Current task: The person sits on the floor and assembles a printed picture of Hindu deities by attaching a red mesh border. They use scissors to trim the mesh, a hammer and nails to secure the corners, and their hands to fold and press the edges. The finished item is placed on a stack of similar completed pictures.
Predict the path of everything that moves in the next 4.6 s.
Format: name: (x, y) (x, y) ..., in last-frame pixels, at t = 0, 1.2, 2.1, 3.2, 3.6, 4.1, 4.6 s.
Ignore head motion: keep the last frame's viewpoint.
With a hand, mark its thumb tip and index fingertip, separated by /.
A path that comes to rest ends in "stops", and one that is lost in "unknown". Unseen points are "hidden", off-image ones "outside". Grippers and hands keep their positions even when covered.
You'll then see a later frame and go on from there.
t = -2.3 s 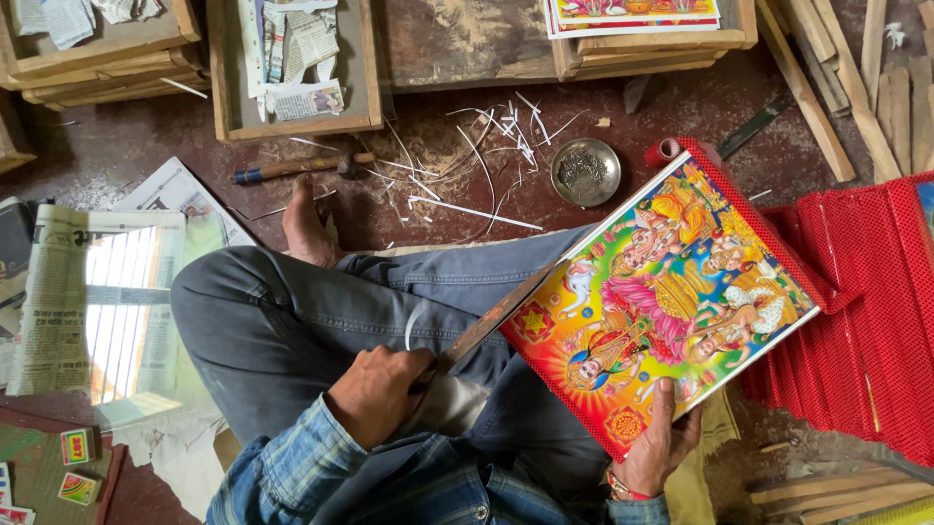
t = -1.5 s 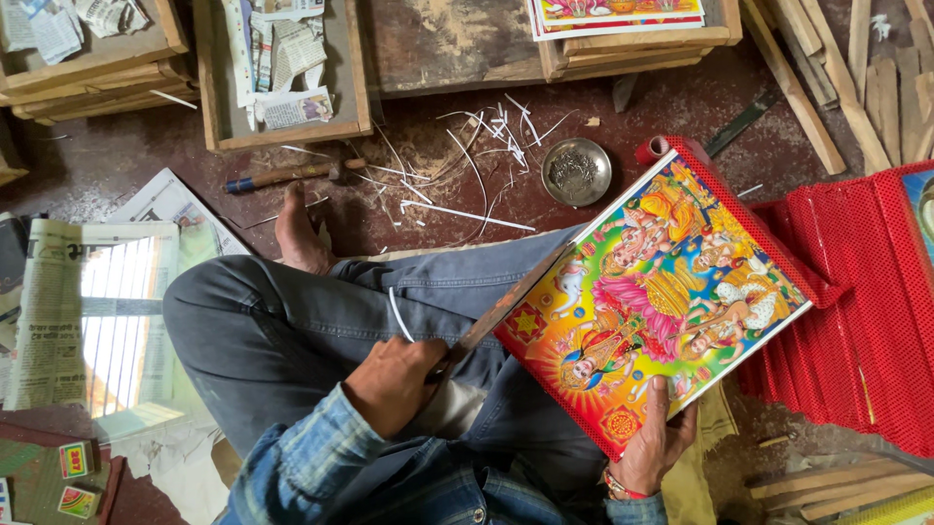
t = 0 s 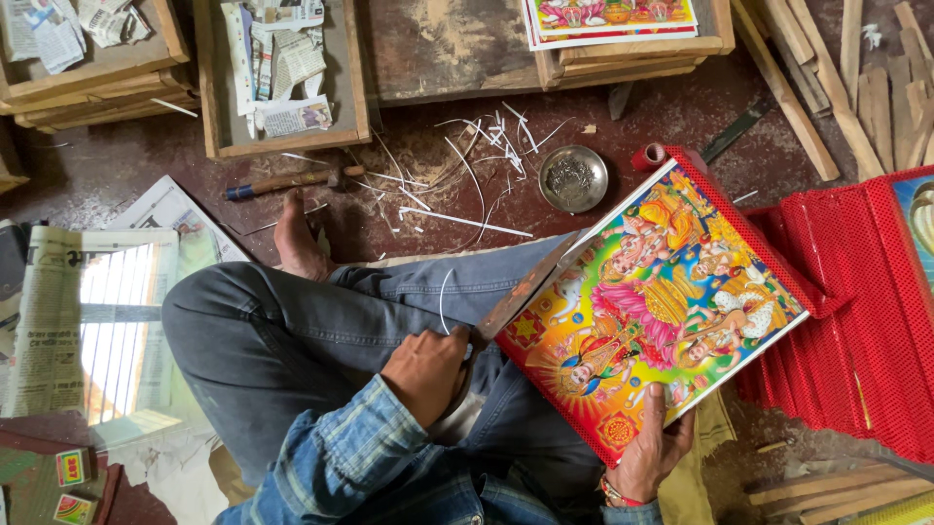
large metal scissors: (499, 316) (513, 307) (523, 298) (529, 294) (542, 289) (544, 288) (557, 273)
left hand: (458, 359)/(456, 337) (473, 346)/(470, 335) (483, 344)/(476, 334) (487, 335)/(481, 327) (499, 335)/(497, 331) (501, 328)/(495, 330) (521, 316)/(519, 310)

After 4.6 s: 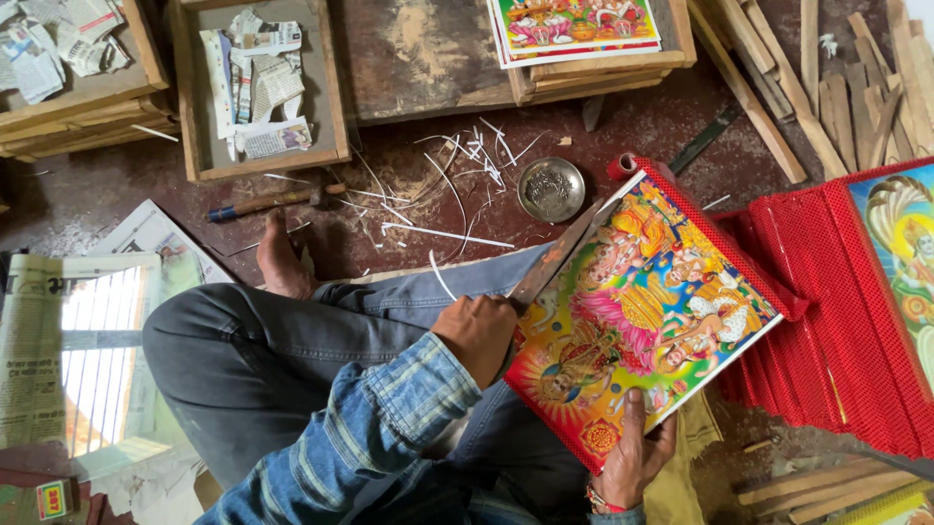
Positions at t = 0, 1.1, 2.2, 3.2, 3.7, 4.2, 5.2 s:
deity picture with red mesh edging: (641, 315) (640, 314) (605, 350) (592, 353) (586, 350) (584, 349) (576, 351)
large metal scissors: (533, 284) (545, 269) (405, 217) (402, 226) stops
left hand: (503, 327)/(502, 321) (514, 324)/(510, 319) (384, 251)/(377, 234) (554, 208)/(539, 213) (531, 215)/(541, 215) (527, 209)/(533, 217) (547, 220)/(539, 217)
right hand: (637, 392)/(652, 373) (634, 394)/(648, 375) (631, 419)/(651, 389) (659, 396)/(671, 363) (678, 304)/(676, 292) (673, 306)/(670, 297) (695, 262)/(687, 258)

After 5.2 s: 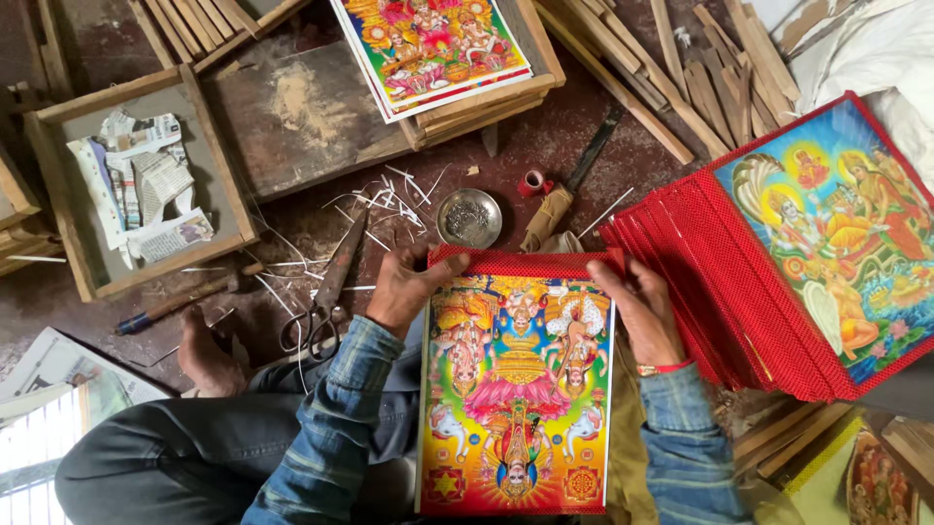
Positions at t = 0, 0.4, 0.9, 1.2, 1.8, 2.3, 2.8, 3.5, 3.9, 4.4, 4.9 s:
deity picture with red mesh edging: (518, 382) (516, 381) (519, 386) (521, 387) (514, 433) (435, 494) (420, 497) (436, 496) (455, 488) (465, 484) (461, 477)
left hand: (460, 264)/(454, 259) (453, 259)/(453, 256) (460, 261)/(460, 261) (464, 259)/(464, 260) (422, 360)/(422, 359) (317, 481)/(321, 480) (294, 509)/(294, 492) (277, 509)/(204, 441) (278, 510)/(267, 449) (297, 522)/(299, 491) outside/(291, 511)
right hand: (602, 271)/(596, 267) (617, 273)/(615, 269) (595, 267)/(585, 268) (582, 271)/(580, 278) (603, 342)/(603, 343) (505, 424)/(520, 415) (491, 426)/(503, 414) (520, 420)/(525, 408) (540, 412)/(546, 402) (562, 407)/(568, 394) (566, 397)/(568, 385)

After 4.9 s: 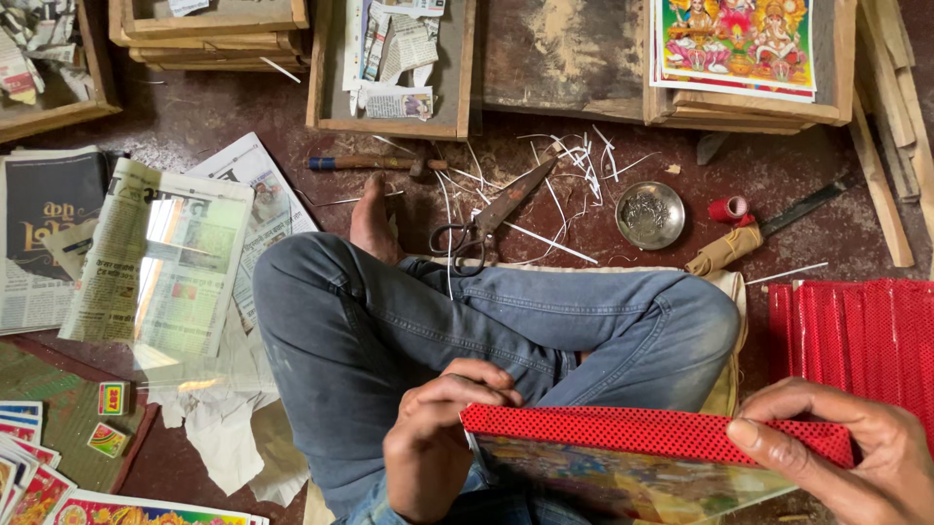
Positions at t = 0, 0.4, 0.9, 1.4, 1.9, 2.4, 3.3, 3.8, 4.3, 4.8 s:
deity picture with red mesh edging: (639, 455) (640, 454) (629, 462) (678, 469) (665, 464) (666, 457) (634, 462) (639, 470) (689, 492) (683, 503)
left hand: (453, 400)/(494, 400) (460, 392)/(496, 402) (469, 349)/(514, 336) (575, 449)/(586, 407) (607, 461)/(587, 352) (609, 450)/(641, 396) (733, 510)/(784, 457) (760, 521)/(783, 424) (846, 524)/(816, 514) (833, 516)/outside
right hand: (748, 437)/(753, 427) (748, 429)/(752, 420) (742, 442)/(750, 438) (752, 446)/(757, 448) (739, 428)/(741, 438) (785, 479)/(766, 385) (698, 503)/(715, 476) (683, 503)/(708, 476) (671, 511)/(695, 482) (642, 523)/(679, 490)

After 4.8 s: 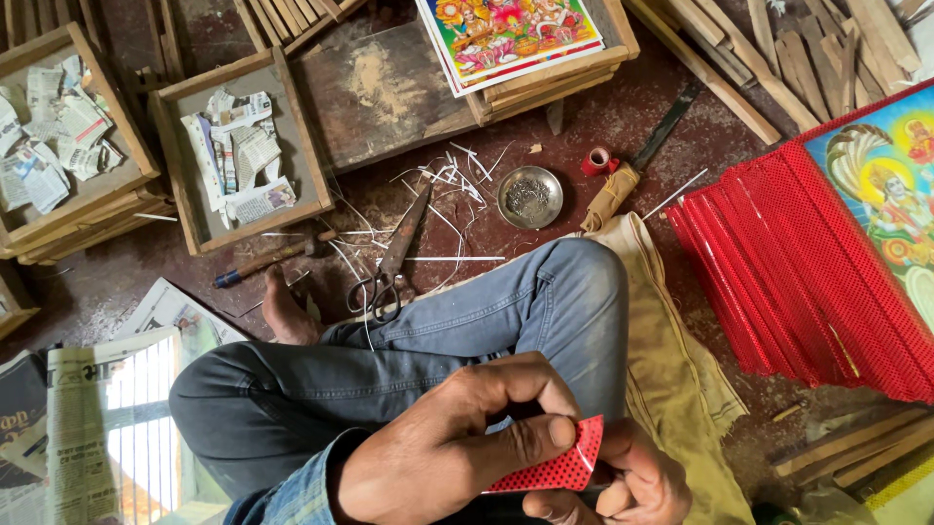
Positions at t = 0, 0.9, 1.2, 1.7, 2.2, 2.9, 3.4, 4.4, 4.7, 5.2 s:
deity picture with red mesh edging: (525, 467) (462, 476) (461, 476) (451, 468) (461, 451) (467, 452) (455, 464) (515, 522) (512, 516) (412, 467)
left hand: (571, 432)/(566, 454) (559, 487)/(528, 434) (554, 492)/(540, 437) (528, 479)/(548, 414) (519, 495)/(551, 451) (499, 491)/(541, 441) (507, 498)/(541, 452) (492, 508)/(516, 483) (503, 519)/(514, 473) (509, 455)/(497, 386)
right hand: (541, 496)/(568, 450) (571, 495)/(574, 462) (556, 491)/(577, 453) (517, 472)/(549, 436) (518, 460)/(552, 431) (507, 478)/(538, 441) (516, 492)/(547, 441) (584, 497)/(544, 484) (590, 499)/(554, 485) (536, 451)/(541, 397)

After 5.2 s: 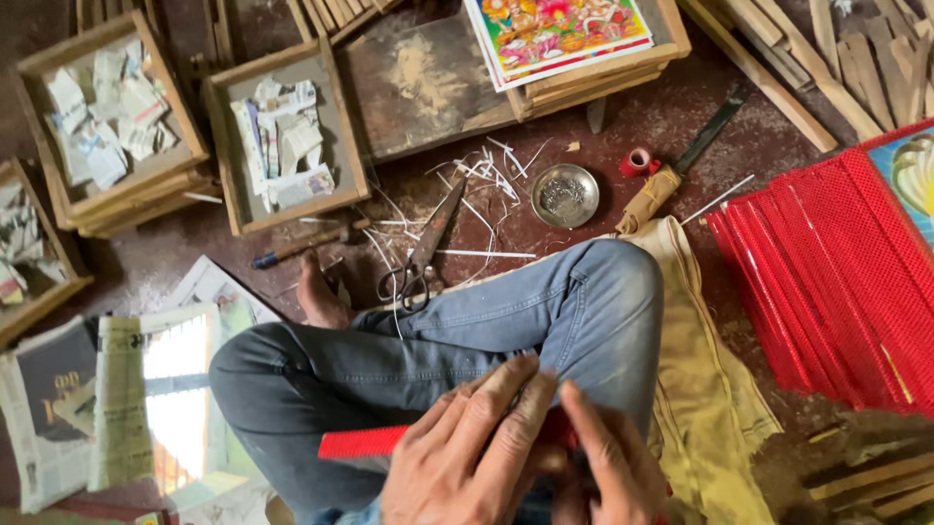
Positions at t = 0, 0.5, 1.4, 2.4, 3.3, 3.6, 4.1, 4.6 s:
deity picture with red mesh edging: (445, 445) (434, 441) (525, 380) (619, 411) (608, 409) (610, 409) (604, 416) (604, 416)
small roll of red tape: (638, 162) (638, 162) (638, 162) (638, 162) (638, 162) (662, 185) (646, 279) (564, 414)
left hand: (544, 443)/(539, 374) (529, 426)/(495, 386) (393, 314)/(406, 301) (498, 486)/(501, 444) (603, 209)/(622, 181) (638, 199)/(656, 188) (608, 310)/(618, 295) (552, 442)/(561, 425)
right hand: (567, 445)/(577, 392) (556, 426)/(568, 377) (673, 389)/(665, 357) (761, 318)/(736, 318) (760, 331)/(721, 340) (757, 334)/(721, 347) (723, 327)/(742, 294) (602, 416)/(614, 364)

